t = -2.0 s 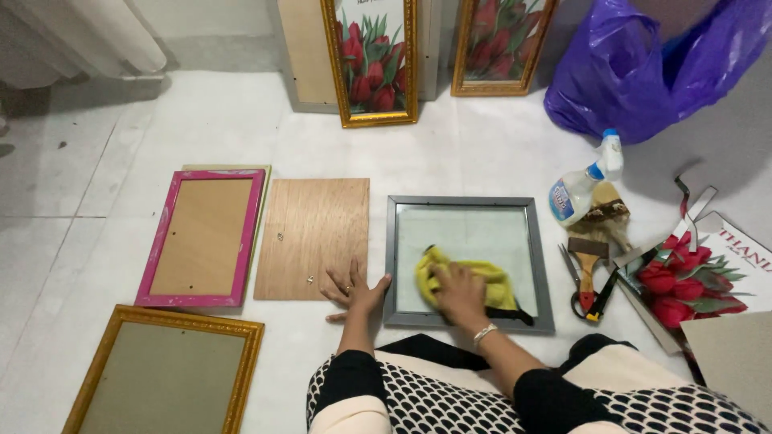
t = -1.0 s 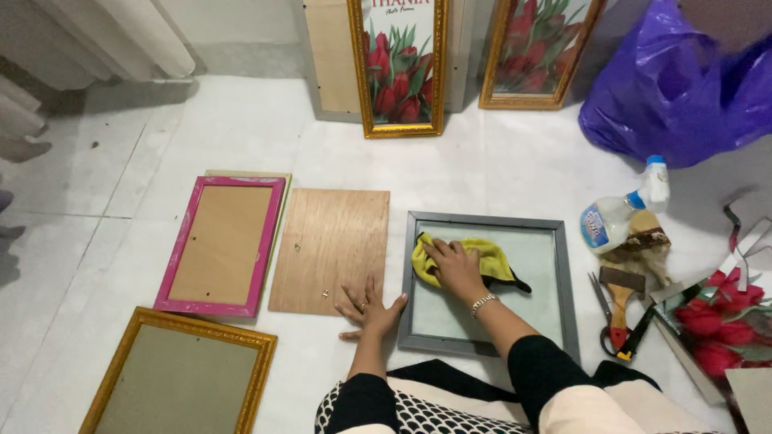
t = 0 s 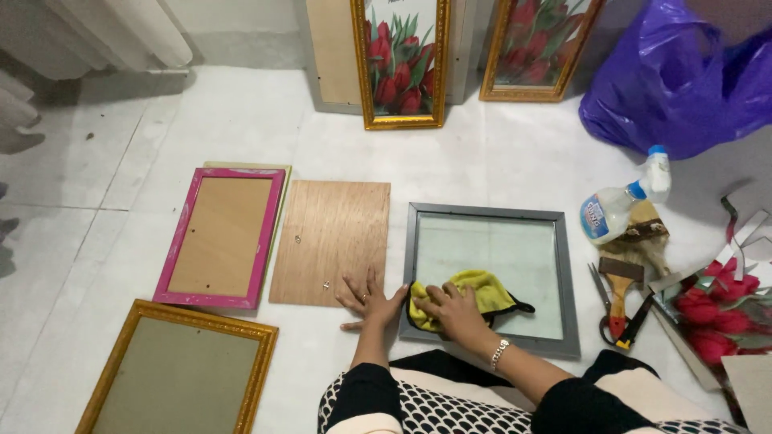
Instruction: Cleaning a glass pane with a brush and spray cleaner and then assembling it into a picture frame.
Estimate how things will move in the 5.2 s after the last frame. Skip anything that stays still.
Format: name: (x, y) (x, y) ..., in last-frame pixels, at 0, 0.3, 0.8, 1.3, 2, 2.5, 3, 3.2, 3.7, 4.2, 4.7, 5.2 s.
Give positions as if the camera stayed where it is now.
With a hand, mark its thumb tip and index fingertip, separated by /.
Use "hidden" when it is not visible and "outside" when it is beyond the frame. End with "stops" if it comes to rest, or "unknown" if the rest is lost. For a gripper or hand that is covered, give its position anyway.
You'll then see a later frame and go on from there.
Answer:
yellow cleaning cloth with black trim: (463, 300) (464, 260) (464, 298) (479, 244) (469, 242) (555, 261) (471, 280) (560, 287) (474, 267) (569, 305) (460, 291) (567, 305)
right hand: (433, 319)/(420, 305) (431, 266)/(420, 256) (431, 320)/(427, 307) (438, 239)/(446, 219) (434, 238)/(429, 217) (530, 238)/(545, 227) (436, 269)/(439, 246) (534, 273)/(547, 255) (438, 259)/(435, 236) (555, 295)/(556, 271) (435, 278)/(422, 255) (555, 305)/(549, 283)

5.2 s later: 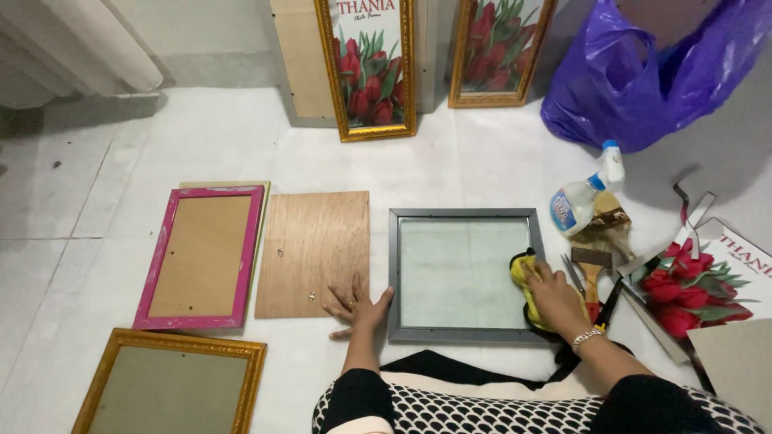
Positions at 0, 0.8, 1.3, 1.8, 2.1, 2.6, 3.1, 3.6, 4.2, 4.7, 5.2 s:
yellow cleaning cloth with black trim: (546, 297) (558, 294) (447, 296) (518, 297) (456, 298) (566, 306) (532, 254) (516, 284) (469, 287) (452, 294) (462, 248)
right hand: (536, 297)/(528, 277) (520, 299)/(519, 302) (409, 313)/(405, 307) (485, 317)/(484, 313) (416, 316)/(415, 308) (535, 307)/(530, 300) (502, 238)/(514, 218) (485, 284)/(472, 263) (437, 300)/(424, 285) (417, 317)/(403, 300) (421, 252)/(417, 231)

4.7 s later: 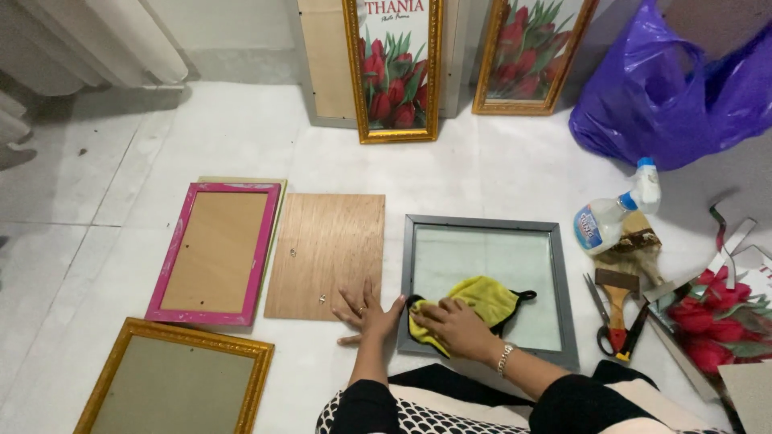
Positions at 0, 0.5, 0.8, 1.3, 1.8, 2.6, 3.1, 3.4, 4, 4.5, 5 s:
yellow cleaning cloth with black trim: (466, 311) (478, 262) (465, 305) (466, 248) (465, 307) (468, 293) (466, 258) (467, 302) (473, 249) (474, 284) (470, 263)
right hand: (428, 333)/(414, 313) (435, 263)/(432, 241) (426, 333)/(411, 312) (416, 256)/(417, 231) (423, 337)/(414, 310) (429, 316)/(413, 298) (425, 271)/(418, 271) (436, 329)/(420, 316) (435, 244)/(422, 227) (438, 289)/(420, 275) (434, 270)/(414, 254)

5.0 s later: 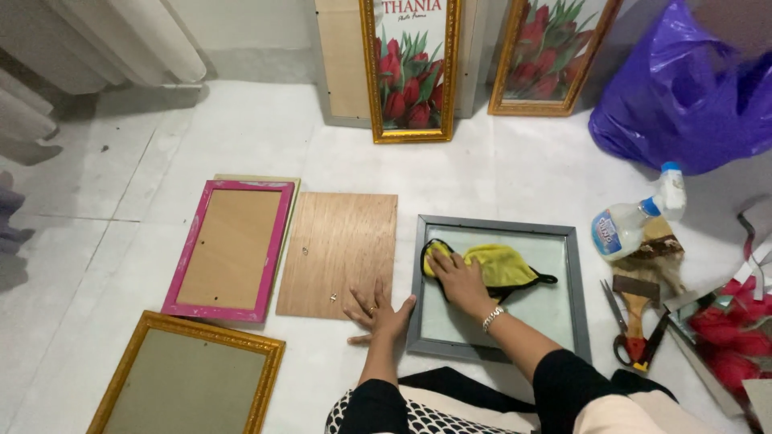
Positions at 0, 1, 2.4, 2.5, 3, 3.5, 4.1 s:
yellow cleaning cloth with black trim: (482, 269) (497, 321) (511, 311) (550, 311) (532, 321) (462, 298) (522, 311)
left hand: (413, 294)/(377, 279) (412, 297)/(376, 281) (411, 298)/(375, 280) (409, 298)/(374, 280) (514, 309)/(485, 286) (465, 296)/(465, 274) (548, 334)/(544, 311)
right hand: (446, 275)/(426, 259) (462, 341)/(454, 330) (483, 300)/(485, 285) (523, 297)/(534, 284) (596, 302)/(582, 292) (605, 287)/(590, 279) (600, 290)/(590, 281)

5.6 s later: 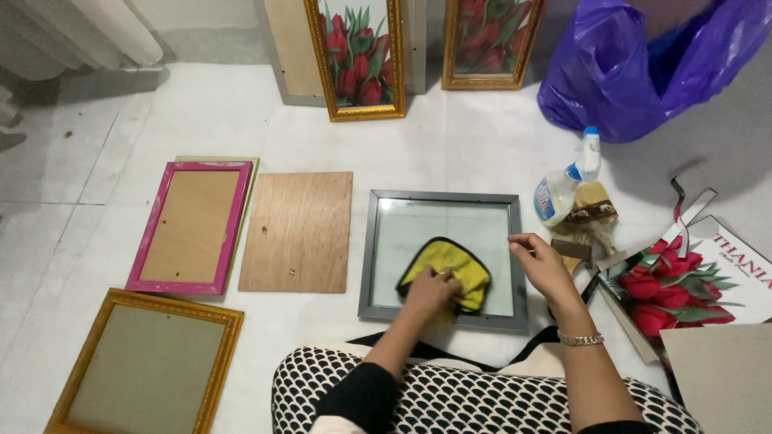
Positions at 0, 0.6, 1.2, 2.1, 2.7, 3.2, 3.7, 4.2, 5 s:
yellow cleaning cloth with black trim: (445, 276) (388, 272) (445, 254) (388, 234) (393, 230) (481, 237) (389, 232) (477, 273) (476, 284)
left hand: (454, 295)/(462, 289) (397, 287)/(398, 269) (464, 262)/(458, 240) (395, 225)/(378, 212) (401, 218)/(387, 202) (506, 233)/(509, 210) (393, 224)/(382, 204) (496, 270)/(498, 247) (498, 280)/(503, 263)

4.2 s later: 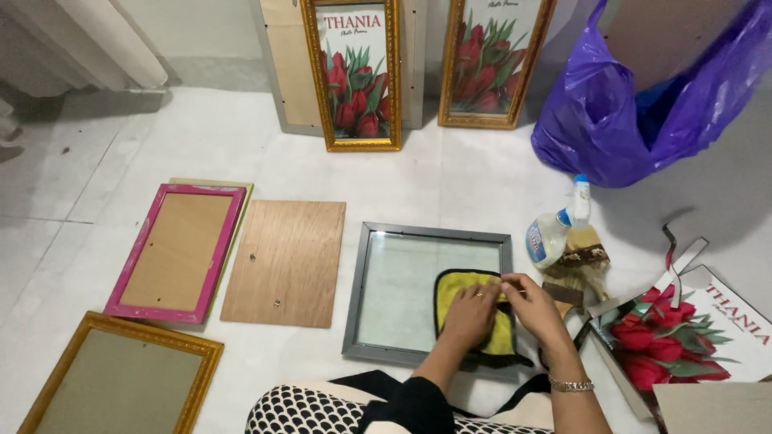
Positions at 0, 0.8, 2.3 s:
yellow cleaning cloth with black trim: (475, 312) (474, 324) (379, 279)
left hand: (495, 311)/(497, 287) (496, 321)/(502, 304) (391, 268)/(393, 256)

